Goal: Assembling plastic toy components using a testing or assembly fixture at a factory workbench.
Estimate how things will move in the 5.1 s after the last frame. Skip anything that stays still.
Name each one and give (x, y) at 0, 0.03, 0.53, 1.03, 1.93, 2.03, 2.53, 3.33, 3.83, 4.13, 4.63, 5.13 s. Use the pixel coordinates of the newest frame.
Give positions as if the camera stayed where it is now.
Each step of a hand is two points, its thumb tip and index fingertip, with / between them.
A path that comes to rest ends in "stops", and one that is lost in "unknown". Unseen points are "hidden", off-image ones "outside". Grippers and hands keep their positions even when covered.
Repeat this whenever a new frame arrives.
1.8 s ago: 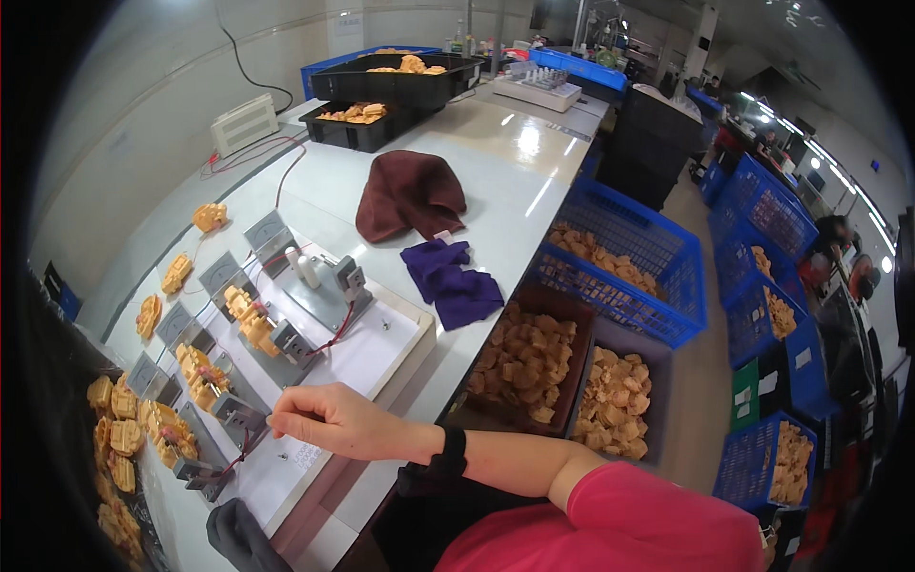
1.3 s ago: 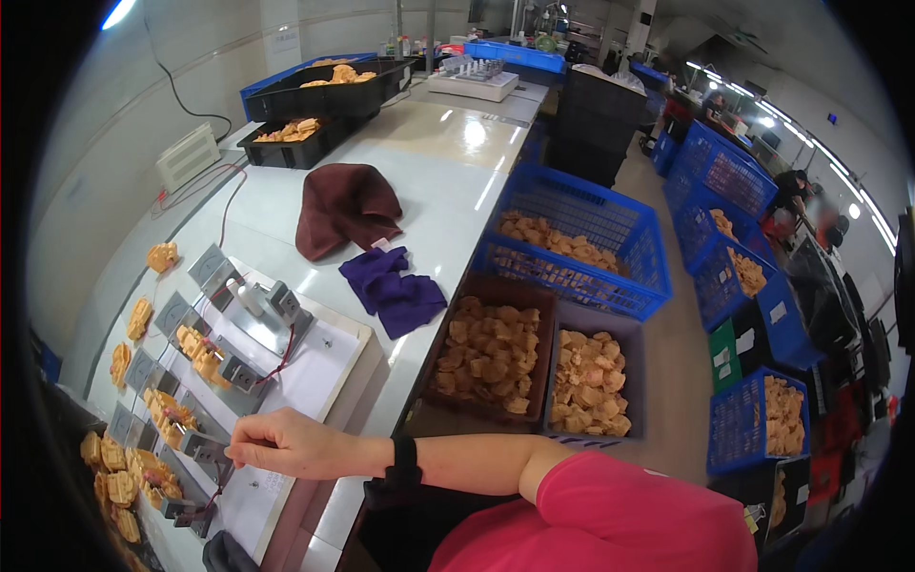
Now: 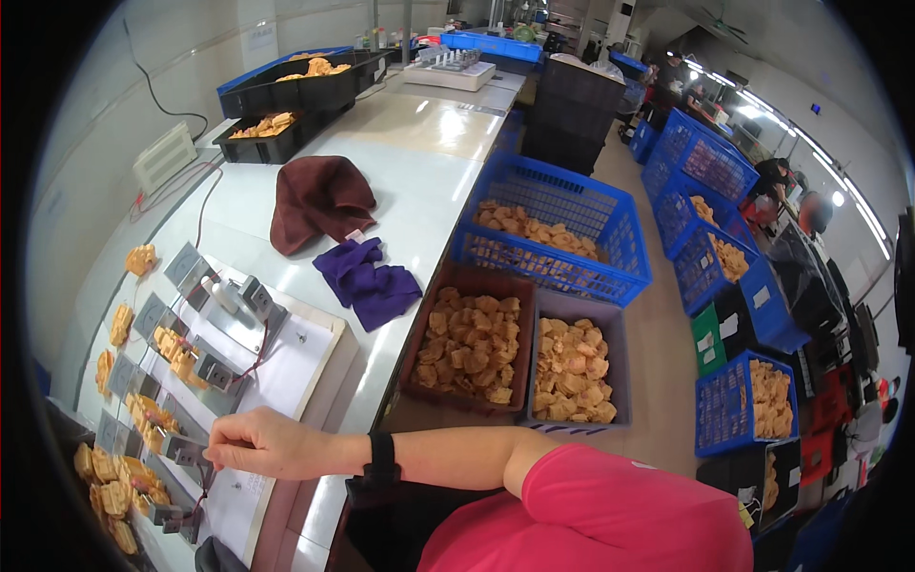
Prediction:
left hand: (218, 543)/(211, 542) (218, 543)/(211, 541) (239, 540)/(229, 537) (241, 548)/(230, 542) (239, 544)/(229, 541) (241, 545)/(230, 543) (242, 545)/(232, 544) (244, 545)/(231, 542) (237, 555)/(228, 548) (221, 548)/(215, 546) (215, 545)/(207, 542) (215, 542)/(207, 540)
right hand: (212, 454)/(224, 465) (213, 454)/(225, 464) (243, 436)/(246, 447) (236, 445)/(238, 445) (259, 476)/(248, 473) (259, 479)/(251, 475) (260, 479)/(249, 475) (259, 475)/(251, 469) (250, 489)/(251, 480) (244, 494)/(244, 486) (235, 486)/(239, 482) (235, 485)/(239, 481)

